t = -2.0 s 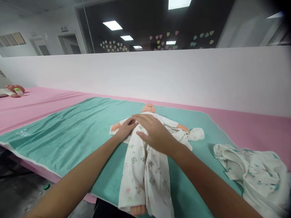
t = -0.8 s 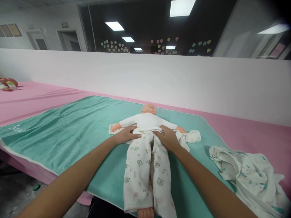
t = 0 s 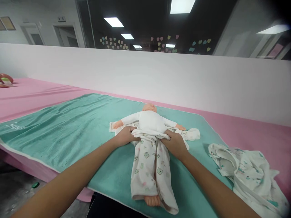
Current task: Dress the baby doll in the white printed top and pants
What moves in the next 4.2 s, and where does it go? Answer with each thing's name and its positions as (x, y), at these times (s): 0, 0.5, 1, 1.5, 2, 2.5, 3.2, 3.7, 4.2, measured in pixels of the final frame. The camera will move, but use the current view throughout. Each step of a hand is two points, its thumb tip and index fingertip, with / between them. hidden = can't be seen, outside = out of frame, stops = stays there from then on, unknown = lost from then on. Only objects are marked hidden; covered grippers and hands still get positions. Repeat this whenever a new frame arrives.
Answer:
white pants with pale green print: (151, 167) (152, 169) (151, 164) (150, 155) (151, 156) (153, 158) (158, 167) (156, 185) outside
left hand: (140, 139)/(138, 137) (140, 154)/(146, 141) (143, 144)/(138, 145) (144, 144)/(145, 135) (145, 147)/(145, 144) (144, 151)/(145, 138) (160, 187)/(155, 161) unknown
right hand: (163, 138)/(168, 141) (163, 160)/(163, 146) (161, 148)/(168, 151) (163, 150)/(165, 144) (164, 157)/(164, 154) (167, 177)/(163, 146) (166, 182)/(169, 172) unknown

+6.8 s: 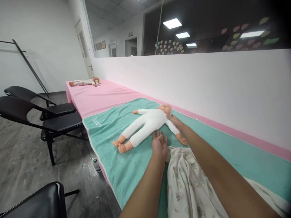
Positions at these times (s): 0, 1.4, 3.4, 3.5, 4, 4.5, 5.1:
white pants with pale green print: (187, 185) outside hidden hidden hidden hidden hidden
left hand: (161, 136)/(153, 128) outside unknown
right hand: (167, 115)/(168, 114) outside unknown

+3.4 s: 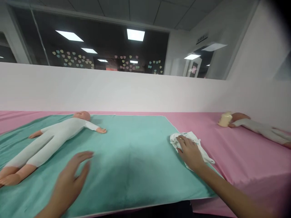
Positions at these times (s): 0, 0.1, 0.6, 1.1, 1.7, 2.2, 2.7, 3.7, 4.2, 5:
white top with teal print: (191, 145) (189, 149) (173, 145) (131, 146) (126, 131) (123, 139) (122, 141) hidden (135, 173) (133, 145)
white pants with teal print: hidden hidden hidden hidden (143, 140) (150, 152) (184, 153) (184, 149) stops
right hand: (181, 146)/(177, 138) (186, 143)/(183, 136) (167, 128)/(173, 132) (127, 134)/(128, 128) (162, 119)/(158, 115) (146, 165)/(141, 154) (182, 147)/(179, 145) (135, 137)/(140, 133) (159, 138)/(158, 138) (156, 125)/(159, 125)

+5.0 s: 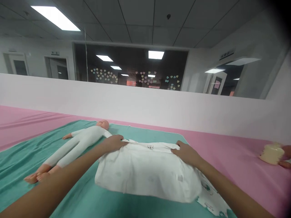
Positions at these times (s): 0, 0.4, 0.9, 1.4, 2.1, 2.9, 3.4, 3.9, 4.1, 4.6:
white top with teal print: (148, 170) (145, 156) (146, 154) (148, 154) (146, 160) (149, 160) (151, 160) (144, 159) stops
left hand: (129, 142)/(123, 145) (131, 141)/(130, 140) (144, 150)/(145, 148) (137, 162)/(136, 164) (141, 149)/(140, 144) (142, 153)/(143, 151) (147, 156)/(149, 154) (120, 148)/(117, 147) (117, 142)/(116, 141) (125, 149)/(126, 148)
right hand: (174, 148)/(176, 149) (163, 144)/(161, 141) (145, 158)/(145, 151) (164, 163)/(163, 164) (148, 150)/(153, 146) (175, 155)/(177, 155) (172, 150)/(171, 147) (151, 164)/(150, 157) unknown

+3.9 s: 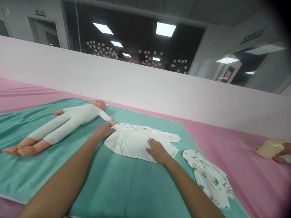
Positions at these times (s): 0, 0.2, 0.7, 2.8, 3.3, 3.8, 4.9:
baby doll with white cloth body: (75, 116) (75, 116) (75, 116) (150, 135) (149, 137) (146, 137) (149, 138)
white top with teal print: (140, 142) (139, 143) (140, 142) (166, 147) (166, 147) (124, 144) (126, 140)
left hand: (115, 129)/(112, 128) (111, 122)/(111, 121) (120, 131)/(121, 130) (150, 184)/(142, 172) (128, 142)/(126, 144) (114, 126)/(117, 126) (118, 122)/(119, 126)

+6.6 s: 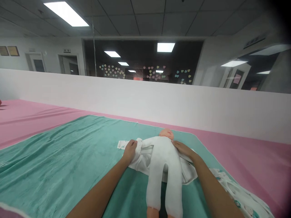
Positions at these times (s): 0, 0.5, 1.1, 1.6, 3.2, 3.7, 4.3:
baby doll with white cloth body: (165, 155) (152, 154) (156, 159) (160, 160) (158, 163) (154, 161) (161, 168)
white top with teal print: (143, 159) (174, 167) (176, 170) (179, 171) (171, 160) (176, 158) (167, 148)
left hand: (137, 141)/(137, 146) (141, 132)/(140, 136) (152, 128)/(151, 132) (169, 138)/(167, 140) (174, 147)/(176, 146) (175, 150)/(173, 147) (162, 137)/(164, 138)
right hand: (173, 142)/(170, 144) (170, 155)/(164, 140) (166, 154)/(159, 140) (165, 147)/(162, 143) (191, 149)/(190, 152) (198, 145)/(196, 149) (171, 163)/(170, 160)

